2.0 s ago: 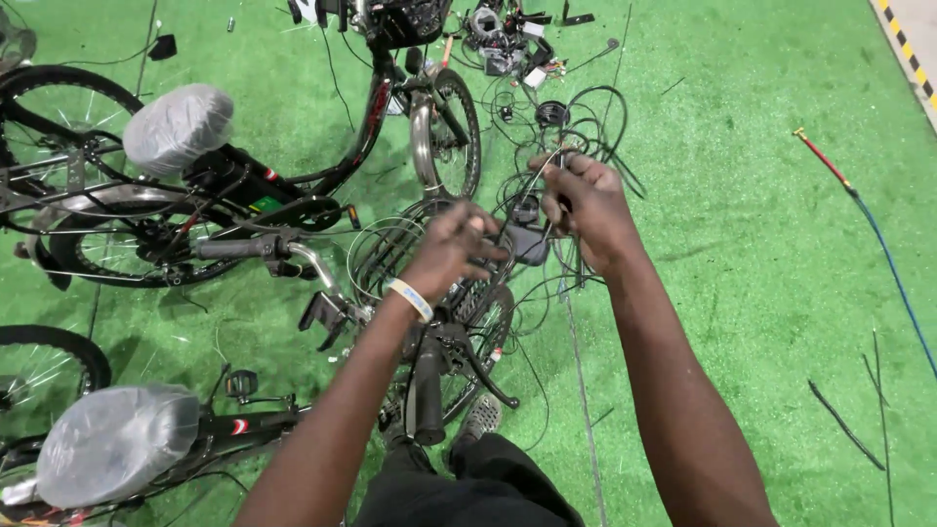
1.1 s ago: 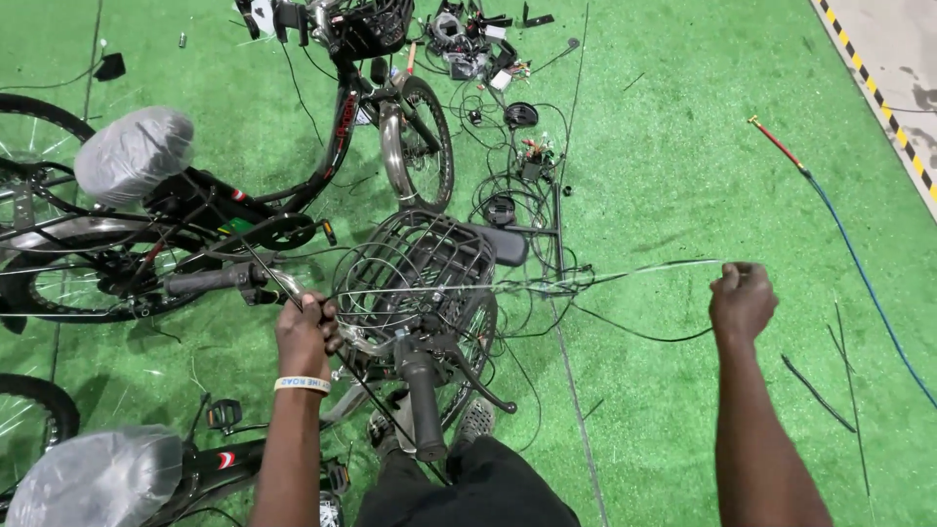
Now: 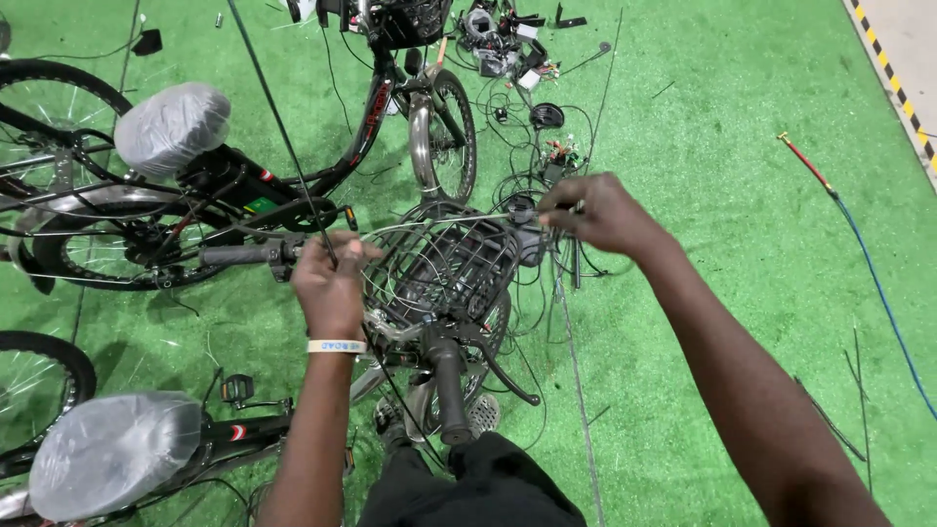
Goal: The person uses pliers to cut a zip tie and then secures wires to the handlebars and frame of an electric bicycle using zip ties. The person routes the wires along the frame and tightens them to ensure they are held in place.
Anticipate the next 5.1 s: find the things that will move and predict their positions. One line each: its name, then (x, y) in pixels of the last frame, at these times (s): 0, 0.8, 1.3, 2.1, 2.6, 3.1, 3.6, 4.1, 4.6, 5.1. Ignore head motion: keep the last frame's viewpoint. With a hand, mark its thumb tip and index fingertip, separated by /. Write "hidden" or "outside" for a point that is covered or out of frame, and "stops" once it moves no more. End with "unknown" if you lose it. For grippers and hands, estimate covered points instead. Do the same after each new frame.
black brake cable housing: (334, 263) (260, 328) (163, 307) (181, 347) (278, 304) (264, 287) (188, 246) (66, 354) (89, 383) (39, 403)
silver inner brake wire: (432, 222) (310, 336) (178, 259) (274, 334) (285, 293) (300, 278) (262, 229) (189, 305) (192, 233) (197, 347)
tangled thin black wire: (564, 261) (578, 326) hidden hidden hidden hidden hidden hidden hidden hidden
left hand: (354, 245)/(351, 232) (236, 265)/(233, 256) outside (118, 284)/(108, 282) (297, 317)/(313, 318) (275, 284)/(291, 270) (198, 238)/(221, 220) (11, 286)/(21, 266) (44, 341)/(116, 309) outside/(3, 315)
right hand: (540, 218)/(534, 212) (601, 280)/(607, 250) (493, 241)/(487, 254) (529, 194)/(533, 135) (401, 296)/(431, 309) (218, 222)/(231, 235) (48, 167)/(47, 196) (190, 230)/(201, 225) (44, 220)/(12, 237) (169, 442)/(183, 462)

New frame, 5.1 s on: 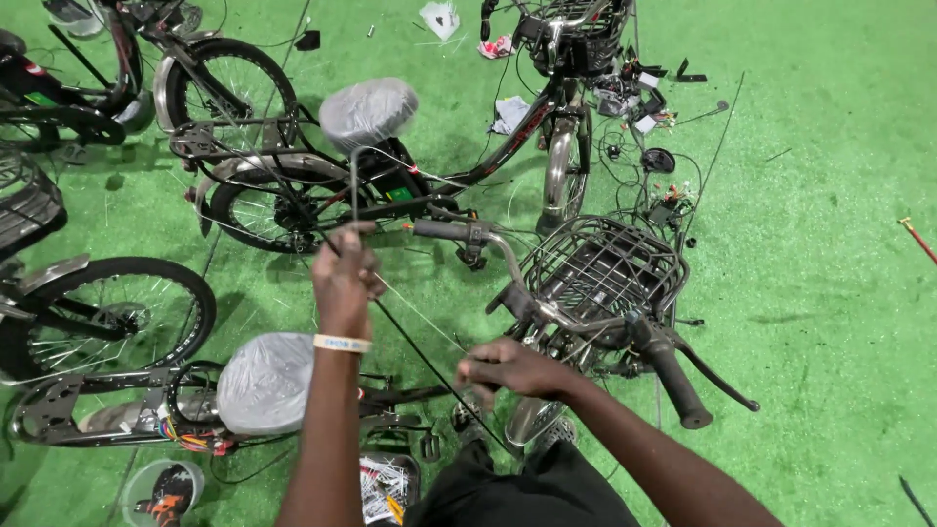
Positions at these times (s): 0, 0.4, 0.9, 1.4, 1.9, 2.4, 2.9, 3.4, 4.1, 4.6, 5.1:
black brake cable housing: (381, 307) (367, 338) (442, 414) (460, 417) (472, 414) (467, 410) (492, 387) (483, 330) (487, 280) (532, 365) (479, 344)
silver inner brake wire: (403, 300) (446, 225) (504, 285) (600, 140) (514, 233) (561, 255) stops
left hand: (350, 237)/(373, 229) (355, 305)/(350, 279) (463, 412)/(481, 395) (476, 431)/(450, 412) (462, 431)/(465, 432) (441, 425)/(447, 427) (461, 408)/(464, 402) (477, 353)/(471, 343) (437, 338)/(448, 327) (530, 357)/(530, 367) (510, 337)/(505, 322)
right hand: (462, 366)/(465, 386) (521, 328)/(507, 327) (594, 212)/(587, 200) (775, 162)/(710, 149) (568, 276)/(547, 266) (545, 369)/(545, 337) (573, 357)/(564, 357) (579, 311)/(566, 316) (579, 355)/(576, 362) (565, 381)/(556, 370) (575, 368)/(566, 371)

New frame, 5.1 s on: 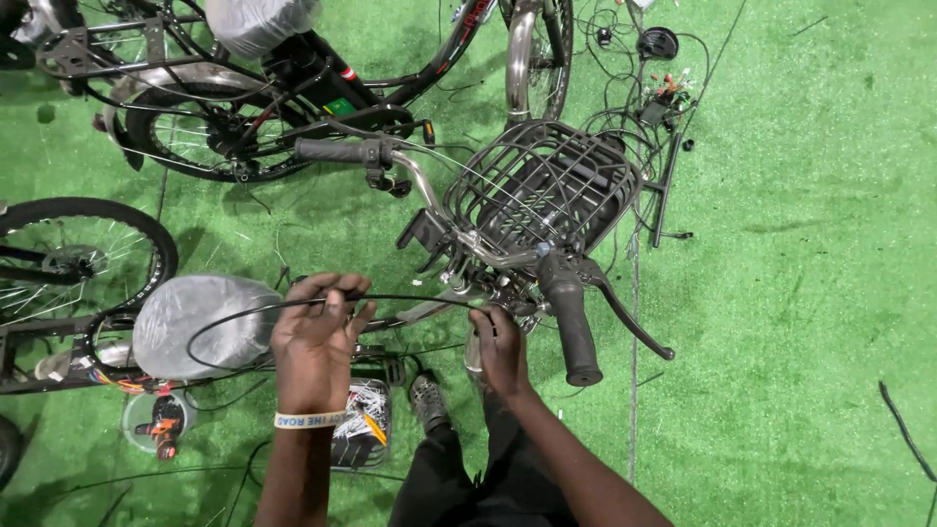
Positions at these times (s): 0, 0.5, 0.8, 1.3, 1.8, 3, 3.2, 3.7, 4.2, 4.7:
black brake cable housing: (329, 299) (309, 298) (279, 236) (382, 209) (381, 222) (341, 196) (321, 297) (329, 323) (345, 319) (346, 320)
left hand: (338, 295)/(334, 276) (345, 285)/(352, 282) (343, 202)/(358, 203) (447, 154)/(473, 164) (466, 161)/(480, 180) (413, 271)/(405, 247) (398, 336)/(393, 322) (461, 320)/(465, 317) (463, 309)/(462, 306) (464, 309)/(462, 305)
right hand: (473, 313)/(468, 316) (462, 302)/(474, 285) (461, 307)/(473, 289) (490, 277)/(493, 275) (478, 276)/(487, 275) (484, 354)/(488, 353) (510, 351)/(503, 351) (481, 306)/(486, 303) (478, 306)/(479, 301) (487, 307)/(486, 302)

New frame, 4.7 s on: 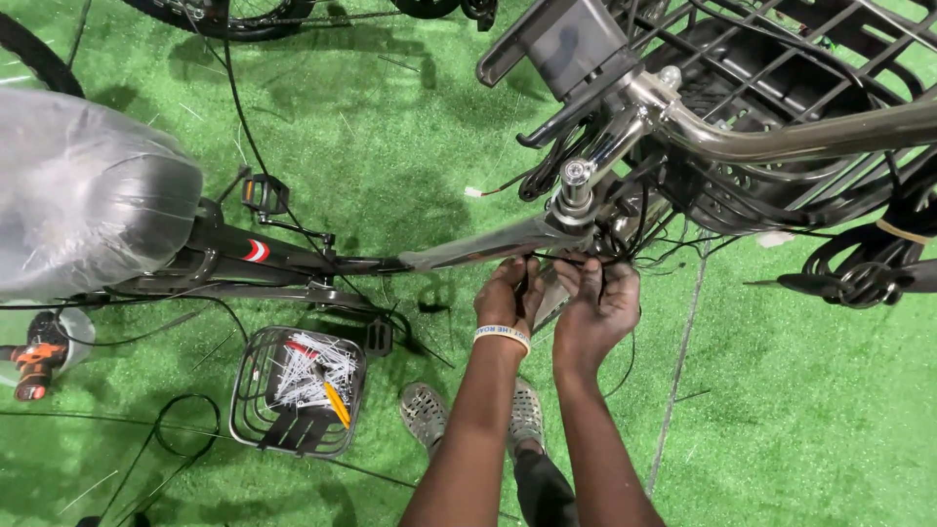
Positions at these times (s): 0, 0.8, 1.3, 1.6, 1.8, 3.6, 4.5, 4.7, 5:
black brake cable housing: (315, 249) (315, 246) (324, 253) (330, 253) (323, 258) (359, 316) (349, 298) (404, 300) (394, 300)
left hand: (524, 270)/(520, 262) (526, 263)/(524, 256) (527, 257)/(525, 252) (525, 252)/(526, 252) (517, 253)/(522, 251) (317, 362)/(330, 355) (364, 338)/(353, 337) (352, 308)/(344, 299) (340, 278)/(339, 275)
right hand: (593, 272)/(595, 262) (585, 265)/(586, 258) (568, 257)/(576, 254) (568, 266)/(602, 247) (576, 260)/(572, 275) (454, 287)/(454, 281) (397, 329)/(402, 321) (405, 302)/(401, 295) (382, 293)/(377, 290)

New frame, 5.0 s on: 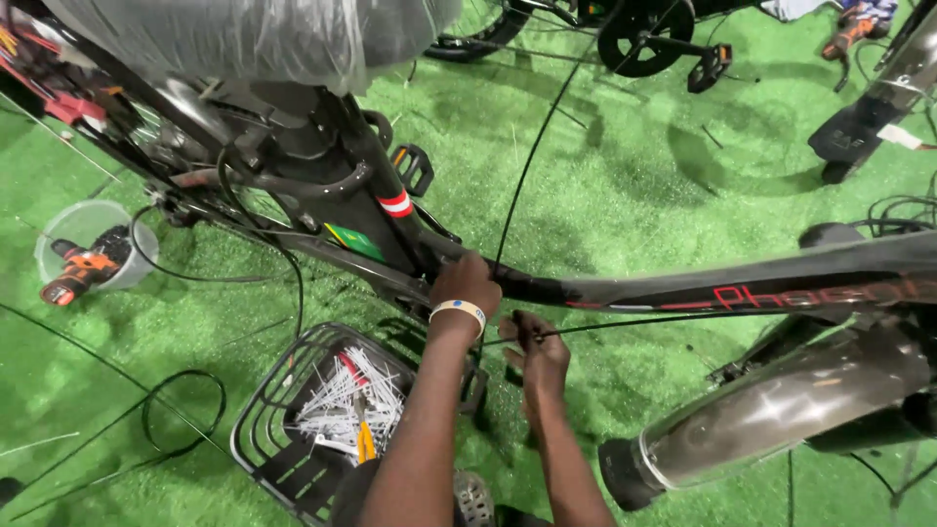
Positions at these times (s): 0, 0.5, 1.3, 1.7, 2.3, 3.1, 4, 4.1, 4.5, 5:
black brake cable housing: (542, 334) (553, 332) (592, 337) (599, 344) (600, 337) (558, 328) (556, 314) (552, 312) (542, 309) (559, 312)
left hand: (486, 278)/(482, 275) (492, 143)/(492, 90) (510, 313)/(511, 308) (525, 351)/(516, 296) (531, 344)/(501, 300) (508, 326)/(496, 307) (368, 283)/(367, 269) (368, 278)/(367, 264) (370, 278)/(370, 265) (386, 281)/(388, 267)
right hand: (527, 320)/(518, 314) (516, 330)/(509, 331) (573, 323)/(569, 327) (577, 328)/(575, 334) (575, 323)/(573, 334) (538, 315)/(533, 311) (581, 316)/(577, 326) (596, 312)/(588, 322) (527, 307)/(528, 314) (537, 309)/(539, 310)

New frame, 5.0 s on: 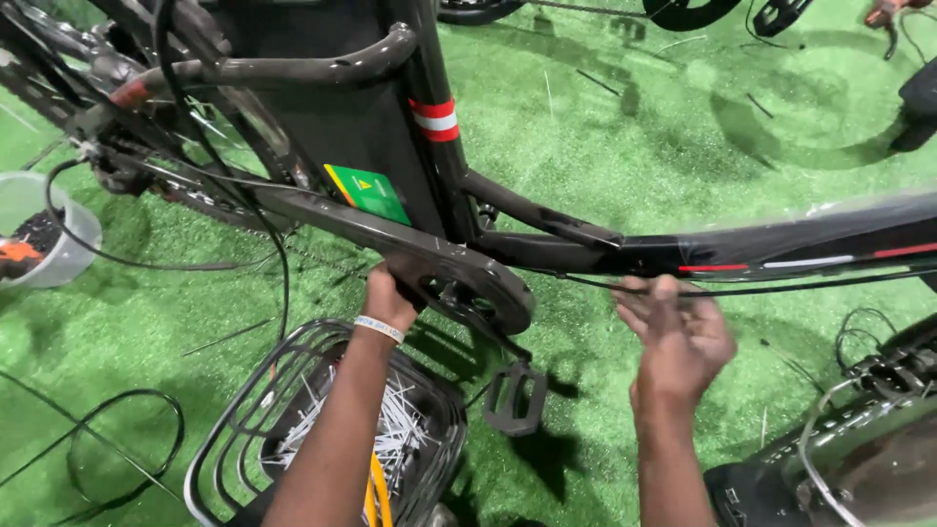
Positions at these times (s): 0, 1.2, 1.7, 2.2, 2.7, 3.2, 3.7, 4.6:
black brake cable housing: (659, 291) (582, 277) (593, 281) (594, 284) (567, 278) (548, 281) (540, 276) (544, 288)
left hand: (400, 266)/(403, 248) (392, 296)/(394, 251) (394, 284)/(385, 253) (345, 251)/(337, 240) (321, 239)/(306, 227) (325, 246)/(307, 229) (383, 274)/(375, 263) (377, 252)/(374, 251)
right hand: (654, 280)/(653, 283) (621, 278)/(636, 290) (637, 290)/(698, 300) (581, 279)/(590, 281) (537, 308)/(555, 304) (370, 302)/(372, 298) (517, 300)/(537, 298) (539, 285)/(545, 281)

